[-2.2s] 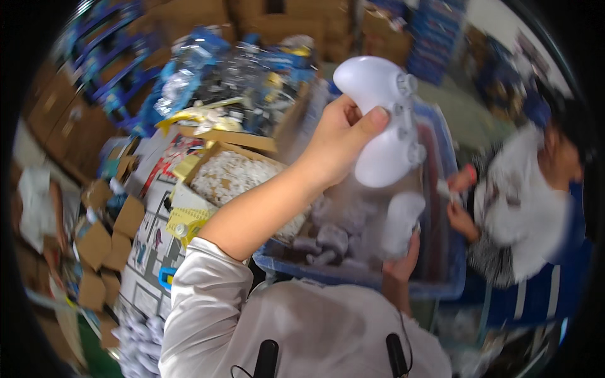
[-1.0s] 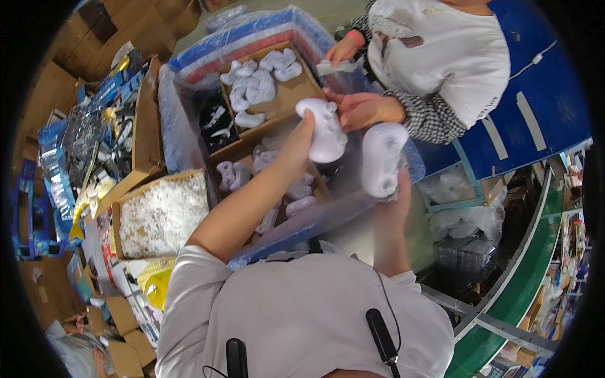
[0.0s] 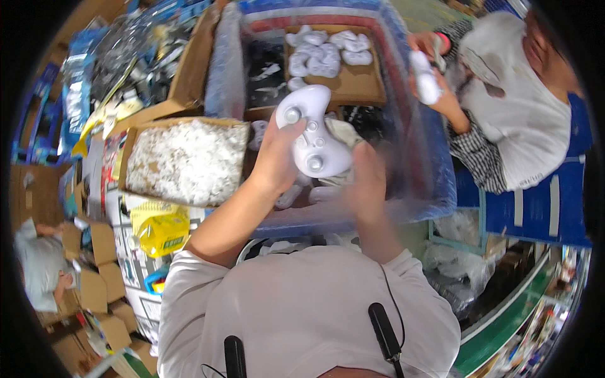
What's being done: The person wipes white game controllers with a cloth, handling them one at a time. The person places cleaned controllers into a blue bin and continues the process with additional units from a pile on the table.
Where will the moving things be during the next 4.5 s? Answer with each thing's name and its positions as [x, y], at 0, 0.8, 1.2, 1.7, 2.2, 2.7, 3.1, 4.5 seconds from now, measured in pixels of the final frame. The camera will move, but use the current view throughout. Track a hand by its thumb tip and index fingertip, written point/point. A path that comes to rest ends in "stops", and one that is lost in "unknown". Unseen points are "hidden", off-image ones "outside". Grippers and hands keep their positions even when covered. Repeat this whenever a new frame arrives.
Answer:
white game controller: [313, 131] [155, 342] outside outside [166, 367] [180, 329] [177, 316] [152, 321]
grey-beige wiping cloth: [342, 146] [183, 329] [181, 377] [177, 377] [174, 361] [172, 339] [179, 321] [164, 309]
left hand: [303, 122]/[303, 101] [143, 355]/[136, 319] outside/[162, 363] outside/[171, 371] outside/[163, 361] [164, 338]/[164, 313] [146, 325]/[160, 298] [139, 331]/[144, 318]
right hand: [346, 149]/[334, 136] [181, 339]/[157, 305] [184, 377]/[161, 370] outside/[163, 369] outside/[162, 365] [183, 349]/[169, 334] [185, 330]/[173, 317] [171, 313]/[155, 304]

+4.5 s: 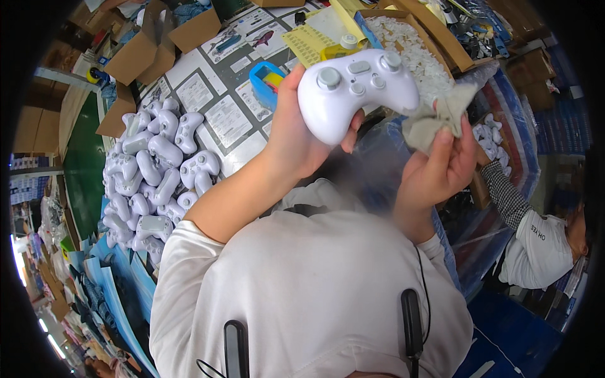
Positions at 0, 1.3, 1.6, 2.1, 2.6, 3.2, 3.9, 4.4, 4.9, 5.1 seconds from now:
white game controller: [357, 88] [252, 86] [230, 85] [247, 89] [262, 95] [377, 123] [237, 32] [169, 82] stops
white game controller: [203, 183] [203, 183] [203, 183] [203, 183] [203, 183] [203, 183] [203, 183] [190, 204] [207, 154] [208, 149]
grey-beige wiping cloth: [438, 120] [344, 118] [370, 85] [342, 89] [319, 94] hidden hidden [238, 65] [225, 116] [242, 96]
left hand: [292, 64]/[358, 74] [248, 89]/[281, 79] [250, 94]/[278, 86] [275, 106]/[277, 90] [301, 132]/[280, 93] [347, 163]/[351, 120] [238, 185]/[229, 177] [217, 186]/[203, 186] [187, 156]/[211, 134] [199, 147]/[217, 126]
right hand: [437, 129]/[448, 110] [358, 79]/[345, 69] [389, 57]/[381, 43] [302, 86]/[283, 76] [310, 79]/[301, 72] [385, 156]/[378, 110] [253, 35]/[257, 21] [210, 60]/[213, 62] [218, 120]/[217, 118] [241, 76]/[237, 72]

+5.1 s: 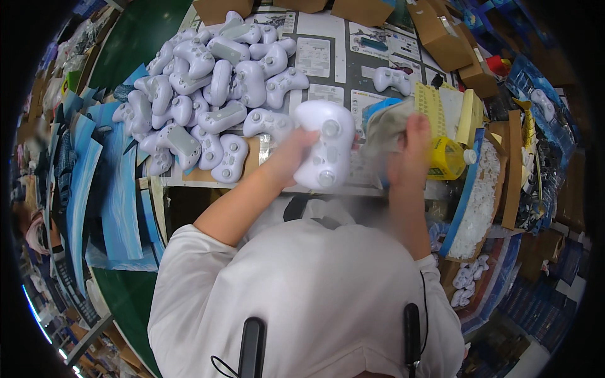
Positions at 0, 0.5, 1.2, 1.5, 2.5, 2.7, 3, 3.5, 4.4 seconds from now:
white game controller: [325, 144] [329, 181] [340, 130] [344, 136] [369, 122] [354, 135] [354, 135] [345, 142] [362, 141]
grey-beige wiping cloth: [388, 130] [344, 129] [349, 130] [367, 124] [389, 107] [393, 118] [395, 125] [381, 109] [410, 116]
left hand: [321, 136]/[343, 128] [344, 167]/[349, 134] [358, 164]/[352, 126] [348, 152]/[349, 105] [342, 147]/[329, 93] [343, 169]/[337, 100] [338, 163]/[333, 117] [335, 160]/[341, 119] [350, 162]/[347, 122]
right hand: [404, 117]/[402, 109] [345, 163]/[334, 142] [367, 163]/[356, 142] [363, 158]/[363, 146] [362, 153]/[380, 117] [372, 161]/[385, 117] [390, 145]/[396, 121] [354, 154]/[354, 123] [401, 128]/[394, 117]

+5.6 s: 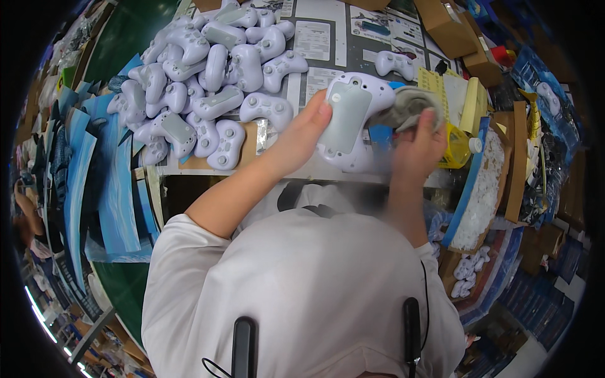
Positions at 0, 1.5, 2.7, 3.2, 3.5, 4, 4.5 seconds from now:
white game controller: [350, 120] [343, 128] [371, 67] stops
white game controller: [266, 108] [266, 108] [266, 108] [294, 94] [318, 104] [350, 80] [397, 101]
grey-beige wiping cloth: [408, 108] [390, 113] [412, 155] [363, 117] [377, 83] [353, 156] [400, 141]
left hand: [329, 103]/[340, 90] [321, 151]/[326, 93] [363, 80]/[350, 73] [298, 112]/[285, 87] [321, 87]/[339, 87] [335, 56]/[354, 63] [368, 71]/[390, 83]
right hand: [431, 106]/[423, 98] [391, 146]/[384, 119] [424, 162]/[415, 153] [392, 112]/[379, 107] [389, 95]/[379, 87] [348, 180]/[350, 171] [365, 164]/[375, 144]

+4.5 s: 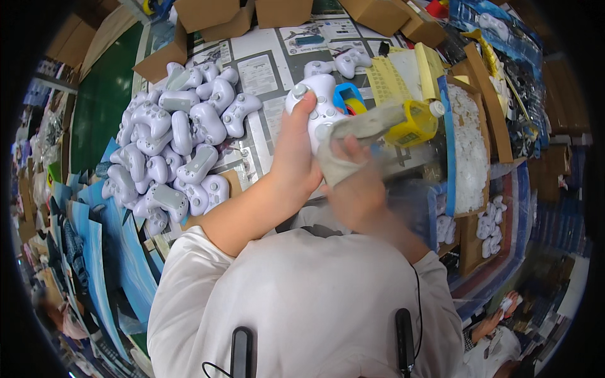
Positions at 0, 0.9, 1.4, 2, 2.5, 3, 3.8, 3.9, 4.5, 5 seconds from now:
white game controller: [320, 112] [407, 128] [416, 136] [397, 148] [394, 154] [376, 136] [411, 153] [418, 156] [452, 190] [459, 197]
grey-beige wiping cloth: [352, 140] [448, 176] [453, 164] [454, 152] [434, 132] [403, 132] [446, 159] [436, 166] [463, 198] [471, 210]
left hand: [299, 92]/[325, 92] [373, 75]/[406, 88] [395, 93]/[408, 101] [384, 184]/[366, 134] [387, 159]/[381, 140] [383, 146]/[363, 131] [401, 158]/[391, 141] [409, 164]/[401, 144] [450, 184]/[443, 175] [461, 183]/[451, 185]
right hand: [329, 173]/[329, 153] [412, 197]/[429, 174] [407, 174]/[446, 141] [436, 167]/[450, 135] [428, 154]/[423, 136] [379, 162]/[398, 125] [430, 176]/[439, 165] [413, 181]/[433, 168] [444, 204]/[456, 196] [455, 213]/[470, 208]

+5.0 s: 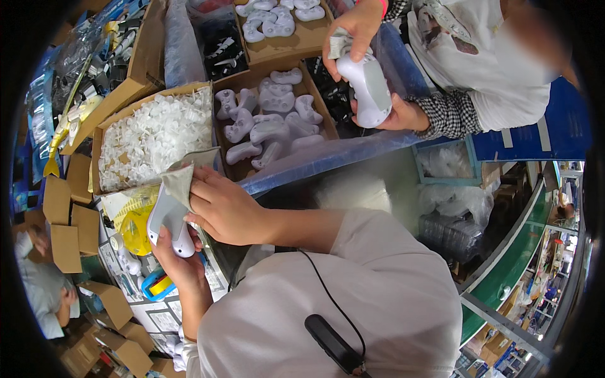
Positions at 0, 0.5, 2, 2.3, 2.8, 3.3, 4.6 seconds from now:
white game controller: [171, 218] [220, 198] [300, 192] stops
grey-beige wiping cloth: [184, 178] [228, 142] hidden hidden [311, 155] [299, 154] [293, 156]
left hand: [154, 227]/[170, 213] [214, 225]/[195, 182] [336, 91]/[321, 69] [347, 75]/[334, 57] [338, 76]/[329, 59] [332, 70]/[328, 61] [335, 71]/[328, 62]
right hand: [191, 220]/[179, 189] [237, 160]/[229, 158] [318, 157]/[306, 163] stops

